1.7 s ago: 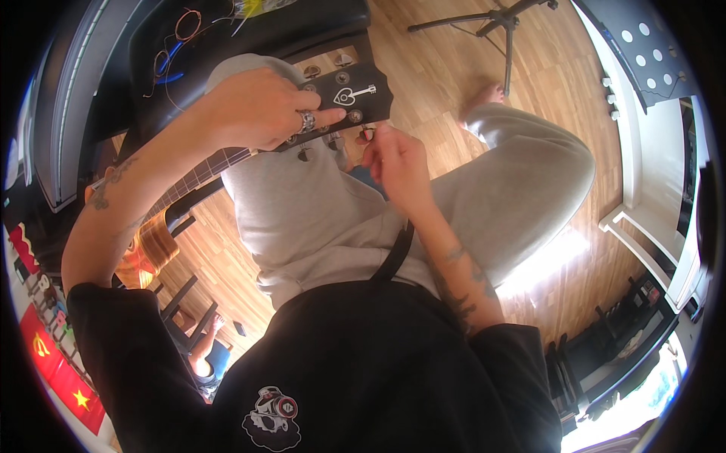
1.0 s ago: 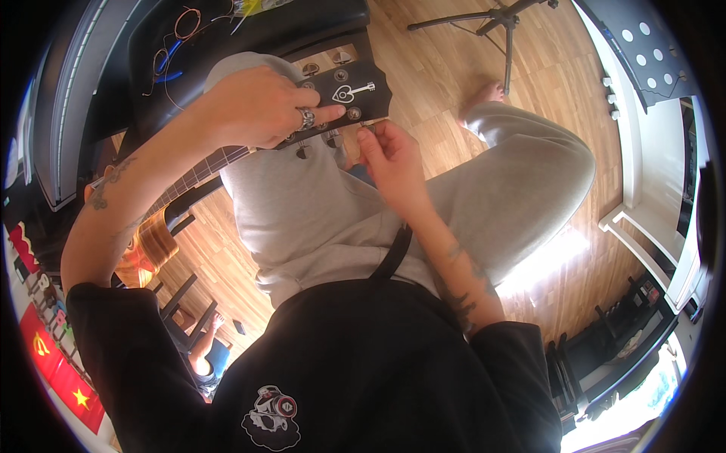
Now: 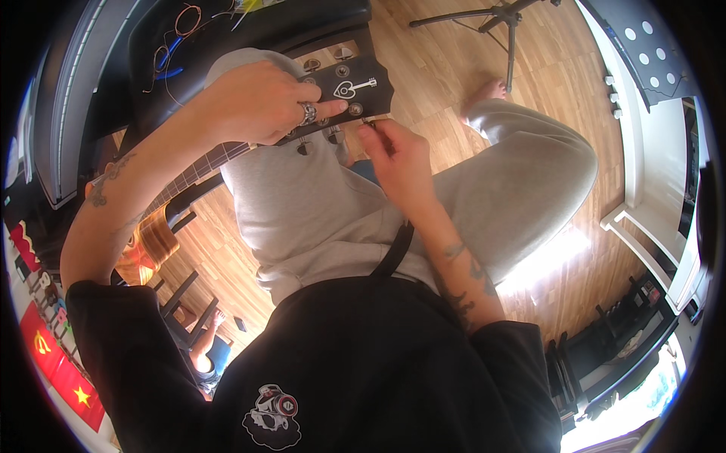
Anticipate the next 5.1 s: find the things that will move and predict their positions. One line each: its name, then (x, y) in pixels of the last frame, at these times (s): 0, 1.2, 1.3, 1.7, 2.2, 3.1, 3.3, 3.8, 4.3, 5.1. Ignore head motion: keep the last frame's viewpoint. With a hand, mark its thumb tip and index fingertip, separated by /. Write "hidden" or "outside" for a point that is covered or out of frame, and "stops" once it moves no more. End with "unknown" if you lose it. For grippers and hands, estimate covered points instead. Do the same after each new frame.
wooden acoustic guitar: (195, 171) (193, 170) (193, 170) (195, 171) (194, 171) (203, 168) (205, 165) (217, 157) (205, 163) (192, 175)
left hand: (281, 118)/(343, 104) (275, 112)/(328, 104) (279, 110)/(330, 107) (283, 111)/(337, 106) (278, 114)/(331, 105) (272, 127)/(326, 115) (269, 131)/(328, 116) (272, 130)/(325, 117) (269, 129)/(326, 116) (268, 121)/(319, 109)
right hand: (373, 122)/(368, 138) (383, 117)/(358, 141) (381, 121)/(362, 143) (379, 120)/(365, 141) (375, 121)/(362, 141) (364, 136)/(351, 159) (365, 132)/(357, 148) (369, 130)/(352, 146) (368, 132)/(370, 143) (377, 123)/(362, 145)

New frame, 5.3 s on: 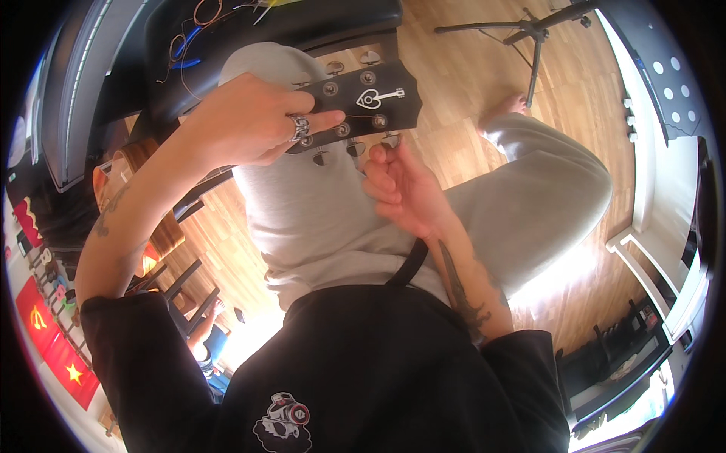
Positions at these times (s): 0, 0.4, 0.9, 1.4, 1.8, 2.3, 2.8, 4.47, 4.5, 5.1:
wooden acoustic guitar: (206, 178) (207, 182) (209, 182) (210, 185) (212, 183) (167, 174) (154, 206) (180, 176) stops
left hand: (285, 127)/(340, 115) (296, 138)/(336, 117) (317, 155)/(320, 124) (309, 157)/(316, 124) (313, 149)/(316, 120) (313, 152)/(318, 123) (320, 144)/(315, 121) (362, 108)/(333, 108) (361, 107)/(332, 108) (338, 106)/(300, 133)
right hand: (401, 137)/(385, 162) (407, 132)/(377, 160) (408, 130)/(376, 159) (401, 135)/(379, 151) (405, 133)/(373, 157) (394, 153)/(397, 161) outside (390, 125)/(381, 114) (390, 124)/(380, 114) (437, 142)/(415, 149)

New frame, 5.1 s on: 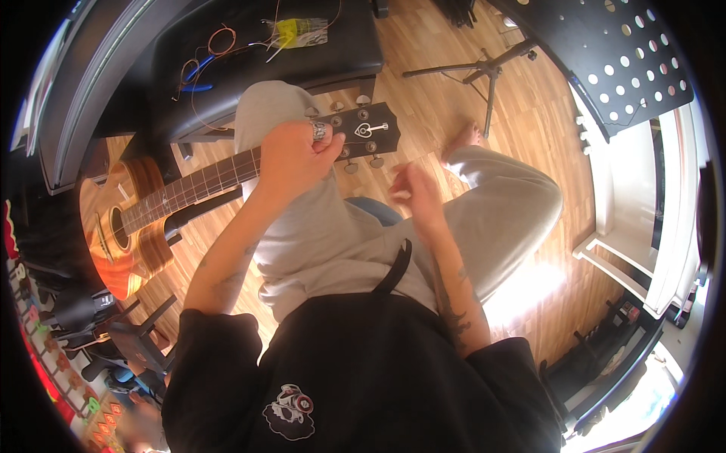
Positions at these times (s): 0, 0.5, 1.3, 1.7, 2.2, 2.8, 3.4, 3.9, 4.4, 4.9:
wooden acoustic guitar: (202, 185) (204, 180) (204, 180) (193, 184) (193, 185) (190, 187) (190, 188) (200, 182) (200, 182) (180, 193)
left hand: (337, 135)/(307, 154) (337, 139)/(306, 156) (336, 141)/(302, 153) (342, 140)/(320, 135) (344, 139)/(327, 136) (343, 140)/(314, 147) (347, 138)/(312, 144) (337, 139)/(309, 144) (336, 141)/(307, 144) (344, 138)/(314, 138)
right hand: (411, 166)/(393, 173) (386, 162)/(370, 173) (369, 166)/(365, 172) (388, 159)/(369, 176) (382, 160)/(365, 181) (389, 154)/(367, 173) (379, 160)/(360, 177) (387, 160)/(371, 181) (378, 159)/(367, 177) (393, 154)/(373, 173)

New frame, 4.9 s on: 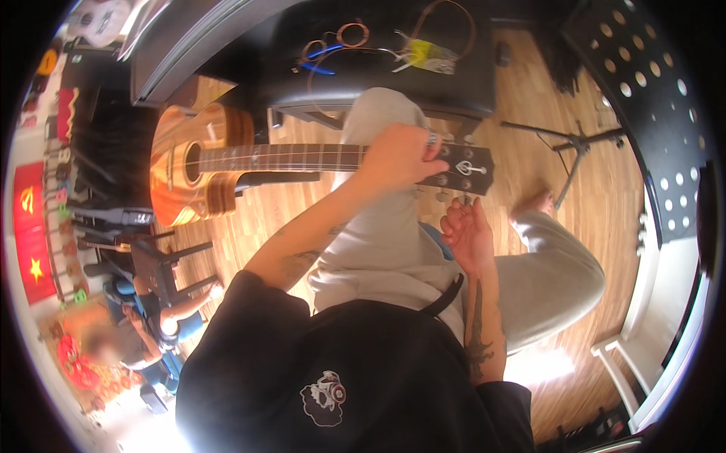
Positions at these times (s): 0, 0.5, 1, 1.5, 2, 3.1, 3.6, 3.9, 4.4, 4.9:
wooden acoustic guitar: (278, 157) (279, 159) (283, 160) (283, 159) (287, 158) (313, 156) (314, 158) (310, 157) stops
left hand: (445, 168)/(420, 158) (449, 168)/(426, 160) (446, 169)/(423, 163) (452, 167)/(436, 161) (458, 172)/(449, 165) (439, 171)/(414, 167) stops
right hand: (478, 197)/(457, 208) (476, 198)/(461, 208) (474, 198)/(458, 200) (477, 201)/(455, 200) (481, 203)/(471, 204) (472, 196)/(459, 210) (450, 202)/(453, 196) (466, 201)/(446, 206) stops

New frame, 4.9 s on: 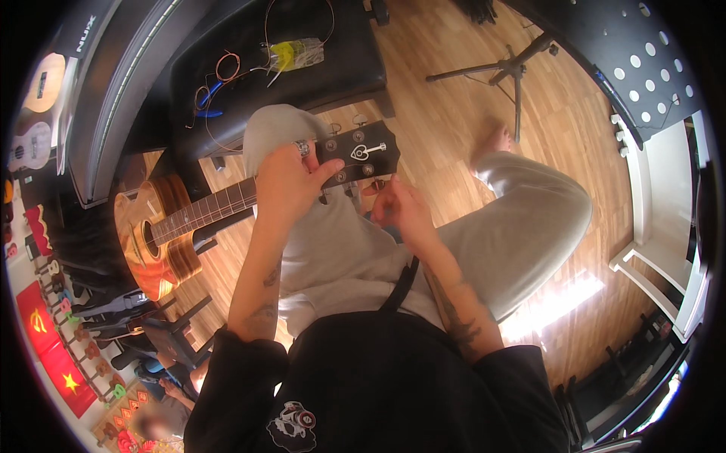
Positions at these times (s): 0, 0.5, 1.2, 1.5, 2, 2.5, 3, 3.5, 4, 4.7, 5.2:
wooden acoustic guitar: (209, 210) (211, 208) (208, 210) (207, 210) (203, 214) (204, 213) (204, 213) (209, 211) (210, 205) (216, 204) (236, 185)
left hand: (340, 166)/(307, 176) (340, 167)/(309, 176) (334, 167)/(304, 176) (340, 166)/(310, 174) (346, 161)/(317, 166) (347, 165)/(320, 168) (346, 159)/(320, 164) (340, 164)/(310, 171) (334, 165)/(304, 174) (333, 165)/(303, 177) (327, 169)/(298, 186)
right hand: (382, 180)/(371, 189) (395, 172)/(381, 184) (388, 176)/(368, 190) (376, 187)/(387, 183) (622, 254)/(630, 229) (667, 276)/(667, 235) (682, 307)/(679, 249) (429, 165)/(411, 176) (384, 175)/(372, 194) (378, 181)/(374, 196) (375, 193)/(383, 203)

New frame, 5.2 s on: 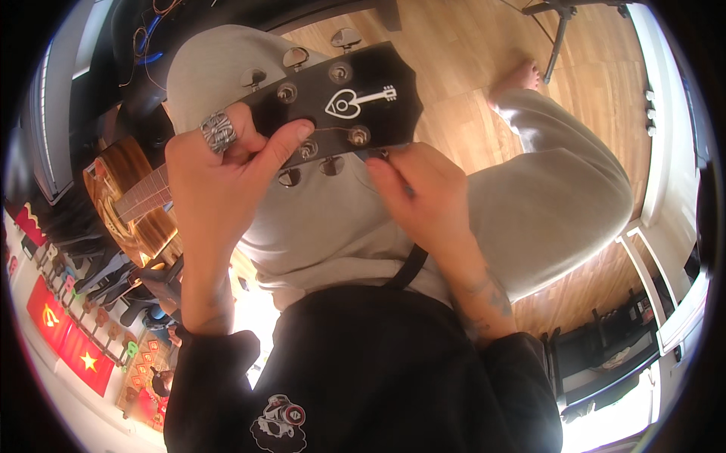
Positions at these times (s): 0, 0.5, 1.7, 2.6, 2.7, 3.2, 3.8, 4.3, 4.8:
wooden acoustic guitar: (153, 190) (155, 156) (156, 176) (155, 211) (155, 214) (152, 224) (150, 224) (145, 231) (142, 233)
chrome guitar tuning peg: (381, 155) (372, 154) (385, 149) (383, 141) (383, 143) (382, 144) (385, 143) stops
left hand: (297, 126)/(250, 163) (295, 133)/(246, 167) (302, 123)/(254, 159) (316, 113)/(274, 127) (319, 113)/(272, 130) (325, 109)/(261, 121) (332, 111)/(264, 117) (332, 112)/(262, 114) (328, 112)/(261, 111)
right hand: (377, 158)/(387, 169) (386, 152)/(354, 178) (370, 150)/(358, 180) (401, 121)/(370, 165) (401, 124)/(369, 164) (398, 125)/(368, 166) (384, 136)/(380, 154) (385, 134)/(378, 148) (382, 135)/(376, 147)

